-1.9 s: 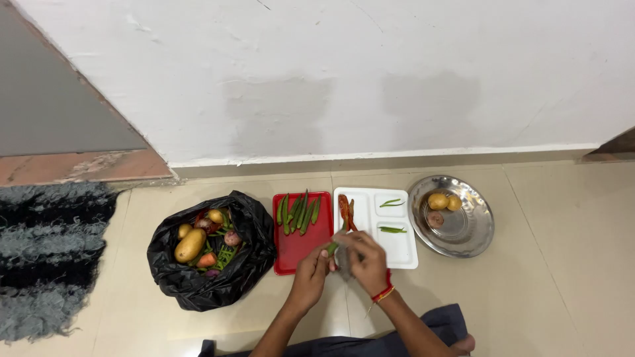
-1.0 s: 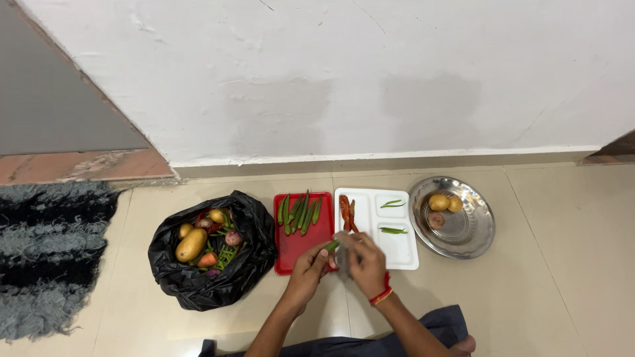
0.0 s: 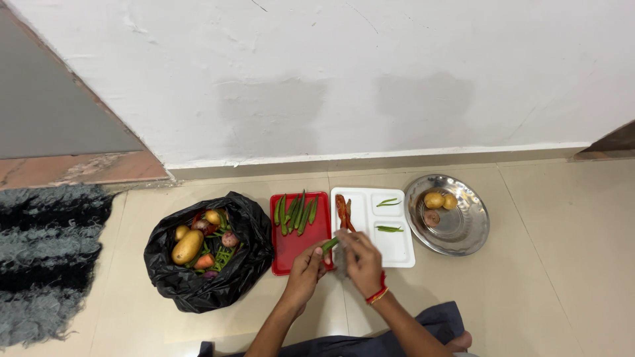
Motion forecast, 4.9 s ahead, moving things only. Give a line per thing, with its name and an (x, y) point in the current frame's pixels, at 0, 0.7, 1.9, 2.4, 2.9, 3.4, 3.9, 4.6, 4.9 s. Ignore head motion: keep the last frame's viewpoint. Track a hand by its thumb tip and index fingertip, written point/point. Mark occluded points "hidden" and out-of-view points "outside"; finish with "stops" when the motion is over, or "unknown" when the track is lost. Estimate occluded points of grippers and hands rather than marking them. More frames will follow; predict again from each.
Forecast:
grey cloth: (340, 258) (343, 255) (336, 260) (341, 257) (341, 258) (336, 265) (330, 272) stops
left hand: (319, 249)/(333, 246) (320, 251)/(334, 248) (320, 251)/(327, 265) (321, 251)/(328, 267) (322, 249)/(326, 267) (320, 249)/(332, 252) (319, 248)/(326, 267) stops
right hand: (350, 246)/(337, 230) (351, 246)/(336, 233) (347, 249)/(332, 236) (349, 244)/(337, 231) (348, 244)/(337, 231) (343, 251)/(332, 238) (340, 258)/(328, 245) stops

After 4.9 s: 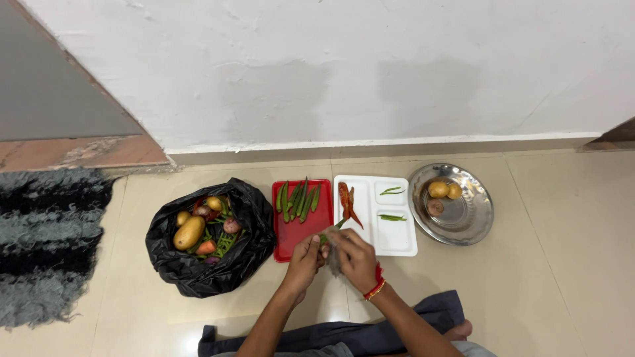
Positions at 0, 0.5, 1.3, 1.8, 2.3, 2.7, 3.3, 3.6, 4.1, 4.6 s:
grey cloth: (333, 255) (330, 259) (345, 245) (339, 250) (336, 257) (344, 245) (339, 249) (335, 258) (336, 255) (341, 244)
left hand: (317, 235)/(328, 250) (319, 232)/(335, 237) (322, 237)/(334, 232) (323, 238)/(332, 231) (324, 239)/(327, 229) (328, 242)/(330, 227) (326, 240)/(329, 230) (326, 239)/(327, 225) (326, 239)/(328, 227) (319, 234)/(330, 238)
right hand: (343, 245)/(329, 230) (336, 246)/(322, 232) (354, 234)/(341, 217) (349, 239)/(336, 223) (344, 246)/(327, 232) (356, 238)/(340, 220) (352, 242)/(334, 228) (343, 247)/(327, 233) (346, 245)/(328, 230) (354, 238)/(336, 223)

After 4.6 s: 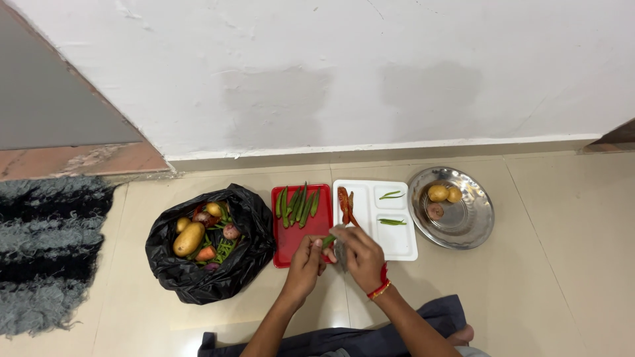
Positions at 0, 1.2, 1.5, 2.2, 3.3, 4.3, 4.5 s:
grey cloth: (340, 250) (335, 258) (338, 252) (344, 249) (335, 257) (345, 245) (334, 261)
left hand: (318, 239)/(330, 244) (328, 249)/(334, 245) (316, 245)/(330, 241) (317, 242)/(331, 241) (320, 237)/(332, 249) (325, 245)/(334, 233) (321, 241)/(335, 236)
right hand: (353, 244)/(335, 228) (341, 250)/(325, 234) (349, 246)/(330, 228) (351, 237)/(339, 221) (347, 249)/(327, 234) (353, 237)/(341, 221) (342, 252)/(324, 237)

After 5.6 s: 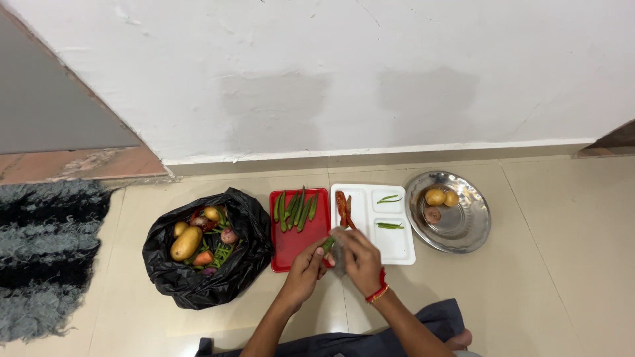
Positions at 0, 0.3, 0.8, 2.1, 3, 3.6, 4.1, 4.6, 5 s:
grey cloth: (338, 254) (347, 247) (337, 253) (331, 263) (337, 260) (367, 235) (378, 236) (354, 242) (344, 251)
green okra pod: (327, 245) (331, 242) (327, 243) (331, 235) (332, 235) (316, 224) (323, 210) stops
left hand: (321, 248)/(331, 237) (320, 246)/(335, 243) (324, 250)/(332, 244) (317, 243)/(327, 257) (322, 244)/(330, 260) (311, 241)/(311, 241) (329, 224)/(314, 222) (225, 232)/(220, 229) (219, 239)/(222, 239)
right hand: (348, 246)/(335, 229) (356, 238)/(342, 223) (349, 249)/(330, 235) (343, 254)/(323, 241) (345, 247)/(330, 236) (373, 222)/(368, 209) (382, 221)/(379, 208) (355, 233)/(353, 218) (343, 242)/(340, 228)

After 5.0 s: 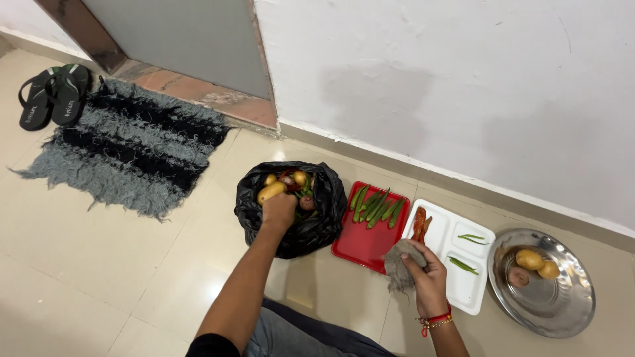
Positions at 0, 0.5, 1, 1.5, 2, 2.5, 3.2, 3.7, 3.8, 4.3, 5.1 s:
grey cloth: (402, 264) (400, 258) (389, 261) (416, 263) (417, 264) (402, 267) (396, 268) (397, 269) (394, 273) (401, 266) (402, 269)
thin light-green bean: hidden hidden (355, 232) (364, 303) (366, 287) (395, 255) (395, 250) (403, 249) (406, 247) (397, 254) (402, 251)
left hand: (287, 206)/(290, 207) (282, 206)/(285, 206) (340, 238)/(344, 231) (365, 253)/(369, 245) (351, 273)/(355, 272) (384, 258)/(396, 259) (381, 250)/(394, 250) (386, 252)/(398, 258) (387, 251)/(397, 259) (385, 253)/(398, 250) (387, 254)/(402, 248)
right hand: (405, 255)/(406, 241) (403, 251)/(403, 236) (393, 256)/(395, 240) (425, 258)/(426, 240) (423, 252)/(425, 237) (410, 265)/(403, 247) (407, 268)/(396, 243) (407, 268)/(400, 249) (402, 269)/(392, 247) (413, 265)/(408, 239) (412, 263)/(413, 239)

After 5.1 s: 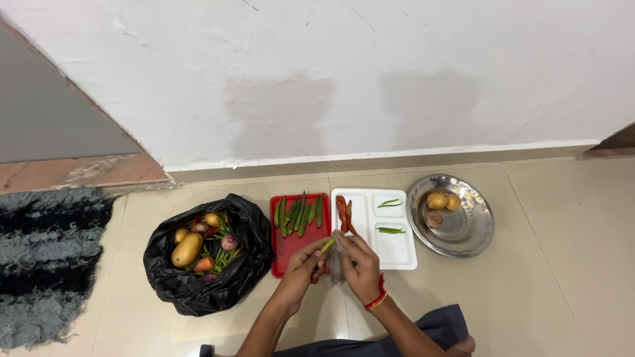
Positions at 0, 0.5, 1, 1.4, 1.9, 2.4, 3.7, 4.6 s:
grey cloth: (336, 260) (334, 258) (329, 271) (331, 265) (335, 258) (335, 256) (336, 253) (332, 258)
thin light-green bean: (327, 245) (326, 245) (333, 239) (332, 237) (324, 245) (326, 245) (326, 247) (334, 232)
left hand: (319, 252)/(331, 240) (317, 249)/(330, 245) (318, 248)/(332, 245) (316, 250)/(331, 241) (316, 251)/(331, 241) (319, 251)/(332, 241) (318, 249)/(328, 255) (316, 249)/(328, 242)
right hand: (343, 251)/(336, 228) (345, 255)/(327, 234) (338, 261)/(318, 246) (342, 258)/(324, 240) (344, 250)/(333, 231) (346, 251)/(331, 233) (347, 253)/(333, 233) (343, 255)/(327, 241)

